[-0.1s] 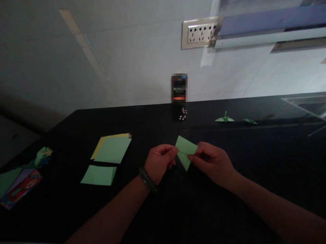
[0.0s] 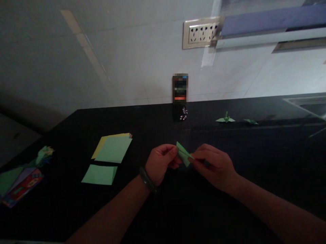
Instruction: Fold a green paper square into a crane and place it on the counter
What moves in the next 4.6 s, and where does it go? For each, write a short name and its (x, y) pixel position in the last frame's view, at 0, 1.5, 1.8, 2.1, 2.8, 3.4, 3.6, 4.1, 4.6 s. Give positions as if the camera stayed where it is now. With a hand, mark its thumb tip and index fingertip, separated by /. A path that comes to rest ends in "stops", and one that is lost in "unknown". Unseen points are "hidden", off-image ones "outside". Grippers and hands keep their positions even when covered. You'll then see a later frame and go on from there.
left hand: (180, 148)/(180, 152) (183, 159)/(182, 147) (185, 161)/(185, 148) (187, 163)/(188, 151) (188, 164)/(193, 161) (187, 163)/(193, 167) (185, 163)/(193, 166) (192, 161)/(192, 169) (193, 161)/(194, 161)
right hand: (193, 160)/(191, 162) (192, 161)/(184, 160) (190, 162)/(186, 163) (190, 156)/(190, 156) (192, 152)/(193, 154) stops

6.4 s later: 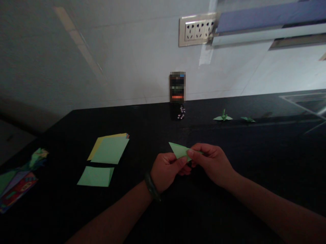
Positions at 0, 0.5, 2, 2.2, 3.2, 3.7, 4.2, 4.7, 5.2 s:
folded green origami paper: (180, 151) (184, 152) (183, 155) (183, 150) (184, 158) (185, 160) (187, 158) (193, 156) (196, 158)
left hand: (188, 158)/(190, 164) (192, 167)/(193, 164) (189, 163)/(189, 167) (180, 149)/(180, 154) (180, 149)/(183, 159) (183, 151)/(183, 161) (182, 150)/(183, 160) (184, 152)/(187, 160) (187, 157)/(188, 160)
right hand: (188, 152)/(188, 158) (189, 151)/(190, 156) (191, 155)/(192, 154) (188, 156)/(188, 160) (187, 152)/(182, 151) (187, 152)/(182, 147) (186, 157)/(183, 145) (188, 158)/(188, 155) (189, 158)/(184, 155)

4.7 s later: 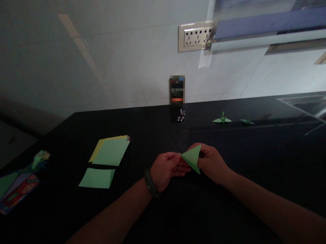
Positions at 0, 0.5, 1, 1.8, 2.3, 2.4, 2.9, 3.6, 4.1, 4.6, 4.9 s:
folded green origami paper: (193, 157) (195, 159) (193, 166) (181, 161) (191, 159) (193, 160) (186, 152) (186, 155) (186, 157) (186, 153) (187, 155)
left hand: (184, 153)/(186, 161) (187, 158)/(188, 162) (188, 159)/(187, 160) (178, 150)/(175, 152) (186, 159)/(183, 160) (190, 166)/(186, 166) (188, 159)/(187, 161) (186, 160)/(184, 160) (184, 157)/(180, 166) (191, 165)/(188, 169) (190, 167)/(189, 171)
right hand: (187, 160)/(188, 156) (188, 159)/(184, 156) (189, 163)/(185, 160) (184, 169)/(181, 148) (189, 149)/(191, 151) (189, 150)/(190, 152) (183, 160)/(184, 160) (182, 161)/(185, 165) (182, 164)/(184, 166) (184, 159)/(186, 162) (184, 160)/(185, 162)

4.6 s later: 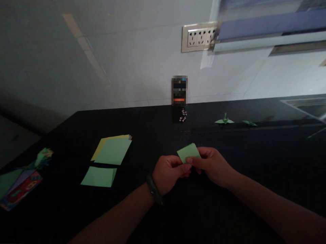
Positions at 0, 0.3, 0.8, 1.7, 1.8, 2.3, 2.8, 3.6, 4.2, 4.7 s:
folded green origami paper: (188, 153) (190, 156) (189, 156) (191, 156) (192, 160) (187, 150) (183, 160) (182, 155) (181, 153) (181, 152)
left hand: (193, 166)/(190, 170) (192, 167)/(191, 172) (190, 164)/(187, 171) (193, 167)/(189, 176) (194, 169)/(190, 179) (190, 160)/(187, 158) (183, 154)/(184, 153) (181, 152)/(181, 152) (180, 150)/(179, 150) (179, 149)/(179, 149)
right hand: (186, 160)/(188, 163) (187, 161)/(188, 163) (198, 141)/(197, 146) (187, 160)/(189, 158) (188, 157)/(192, 162) (189, 158)/(191, 162) (188, 157)/(190, 158) (190, 155)/(192, 154) (191, 156)/(186, 148) (192, 159)/(187, 148)

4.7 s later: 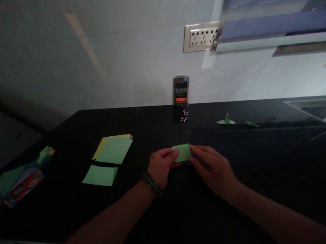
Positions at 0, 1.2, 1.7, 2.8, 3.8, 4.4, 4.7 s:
folded green origami paper: (182, 152) (187, 163) (186, 164) (186, 164) (188, 164) (183, 158) (183, 156)
left hand: (180, 150)/(180, 149) (181, 155)/(184, 155) (180, 154)/(183, 157) (184, 155)/(186, 158) (187, 159)/(185, 163) (184, 157)/(187, 159) (183, 155)/(186, 156)
right hand: (193, 159)/(188, 148) (195, 165)/(183, 161) (194, 167)/(182, 165) (185, 164)/(192, 170) (187, 161)/(192, 168) (194, 154)/(195, 152) (192, 158)/(195, 156)

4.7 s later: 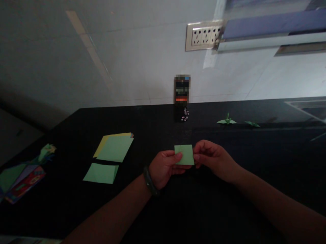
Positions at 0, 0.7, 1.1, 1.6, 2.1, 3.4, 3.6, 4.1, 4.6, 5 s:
left hand: (184, 154)/(187, 155) (184, 153)/(187, 156) (185, 157)/(190, 153) (188, 162)/(193, 153) (185, 160)/(188, 163) (189, 162)/(190, 169) (191, 163)/(191, 169) (191, 162)/(191, 169) (187, 155)/(190, 162) (188, 158)/(190, 165)
right hand: (193, 157)/(196, 155) (194, 157)/(192, 152) (196, 158)/(188, 157) (193, 153)/(191, 156) stops

